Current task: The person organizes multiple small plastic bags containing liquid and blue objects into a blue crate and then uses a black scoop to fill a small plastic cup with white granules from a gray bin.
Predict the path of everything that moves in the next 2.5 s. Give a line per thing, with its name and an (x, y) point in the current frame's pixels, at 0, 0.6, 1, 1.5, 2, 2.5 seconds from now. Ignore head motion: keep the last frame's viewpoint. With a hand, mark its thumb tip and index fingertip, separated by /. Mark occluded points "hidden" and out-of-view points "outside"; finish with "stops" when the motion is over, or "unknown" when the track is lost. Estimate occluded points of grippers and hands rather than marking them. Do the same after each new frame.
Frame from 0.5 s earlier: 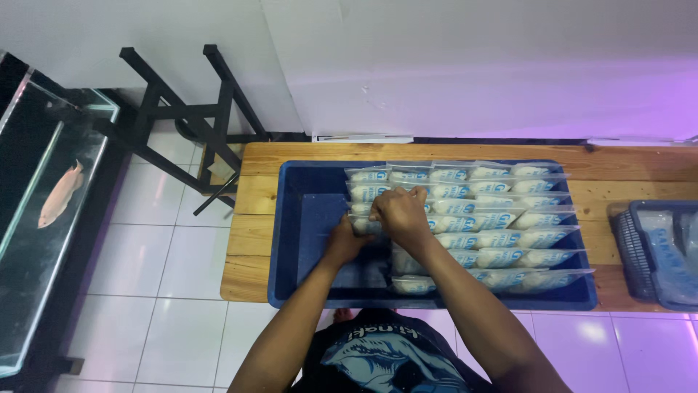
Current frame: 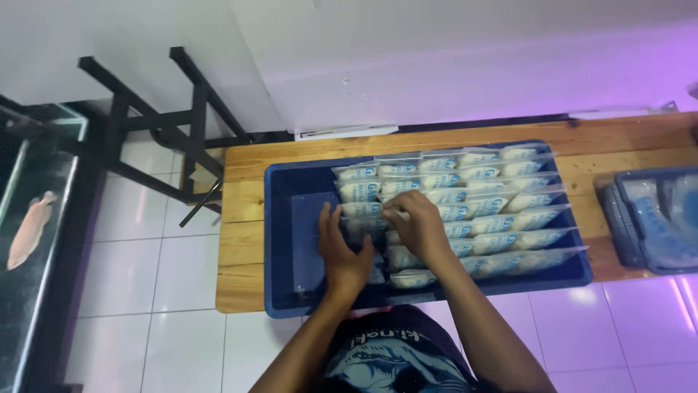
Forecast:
left hand: (366, 239)/(339, 207) (495, 237)/(483, 205) (571, 234)/(546, 201) (632, 255)/(609, 220) outside/(693, 208) outside
right hand: (382, 212)/(384, 206) (490, 227)/(484, 228) (550, 234)/(539, 224) (613, 250)/(600, 248) outside/(693, 238) outside

